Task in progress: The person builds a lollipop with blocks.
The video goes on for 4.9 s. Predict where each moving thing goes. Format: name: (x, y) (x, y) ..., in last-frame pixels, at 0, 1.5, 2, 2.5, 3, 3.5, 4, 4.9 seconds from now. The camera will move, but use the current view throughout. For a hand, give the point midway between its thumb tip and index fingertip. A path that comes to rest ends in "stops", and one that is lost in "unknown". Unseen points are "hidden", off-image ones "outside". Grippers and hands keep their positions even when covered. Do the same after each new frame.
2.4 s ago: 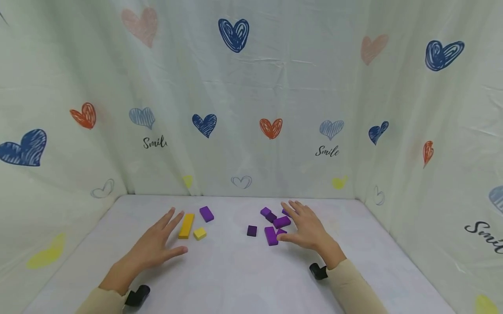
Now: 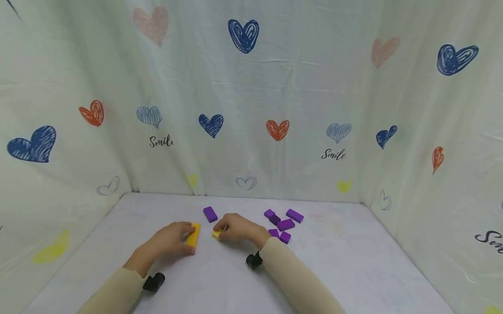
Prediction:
long yellow block: (193, 236) (227, 265) (228, 267) (228, 269) stops
small yellow block: (217, 234) (230, 243) (230, 244) (230, 247) stops
left hand: (191, 243) (225, 274) (227, 277) (226, 279) (227, 282) (227, 283) (228, 283) (232, 279)
right hand: (212, 237) (228, 244) (227, 246) (227, 250) (228, 252) (228, 252) (227, 249) (270, 240)

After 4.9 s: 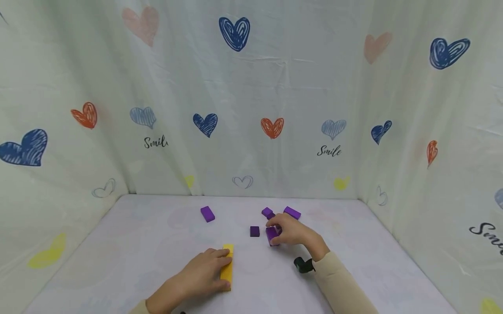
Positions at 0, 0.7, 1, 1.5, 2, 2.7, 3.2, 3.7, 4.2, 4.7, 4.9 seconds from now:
purple rectangular block: (272, 235) (265, 241) (264, 240) (259, 241) (250, 245) (230, 239) stops
dark purple square block: (255, 231) (255, 231) (255, 231) (255, 231) (255, 231) (255, 231) (255, 231) (255, 231) (245, 228) stops
right hand: (267, 238) (261, 246) (262, 244) (257, 246) (248, 247) (228, 241) (225, 242) (227, 241) (242, 228) stops

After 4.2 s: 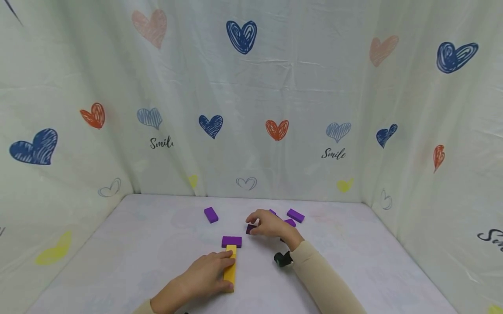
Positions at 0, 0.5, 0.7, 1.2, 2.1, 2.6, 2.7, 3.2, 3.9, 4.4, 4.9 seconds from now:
dark purple square block: (251, 229) (248, 229) (247, 229) (242, 229) (228, 231) stops
right hand: (245, 230) (245, 232) (245, 230) (240, 232) (224, 233) (223, 235) (223, 235) (223, 235) (242, 229) (263, 231) (275, 234)

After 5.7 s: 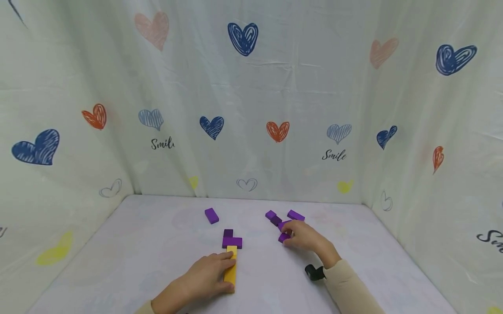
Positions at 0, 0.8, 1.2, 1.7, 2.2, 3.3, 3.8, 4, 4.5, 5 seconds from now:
purple square block: (284, 237) (273, 239) (271, 239) (249, 234) (238, 233) stops
right hand: (280, 242) (273, 242) (270, 240) (247, 236) (235, 235) (251, 230) (280, 227) (283, 228) (284, 231) (285, 232)

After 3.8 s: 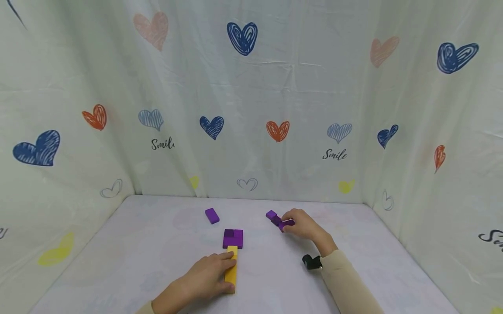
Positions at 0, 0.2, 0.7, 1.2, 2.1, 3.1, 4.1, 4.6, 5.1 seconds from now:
purple rectangular block: (287, 225) (287, 225) (286, 228) (285, 231) (275, 233) (258, 232) (250, 231) stops
right hand: (281, 227) (284, 228) (284, 231) (286, 232) (275, 237) (254, 236) (246, 235) stops

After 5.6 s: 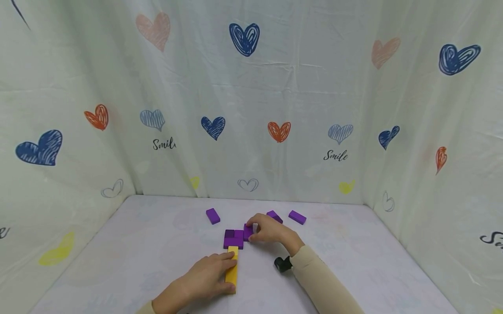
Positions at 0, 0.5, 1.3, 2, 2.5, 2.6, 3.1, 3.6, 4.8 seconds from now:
purple rectangular block: (213, 215) (213, 215) (213, 215) (213, 216) (213, 216) (213, 216) (213, 219) (217, 228) (221, 232)

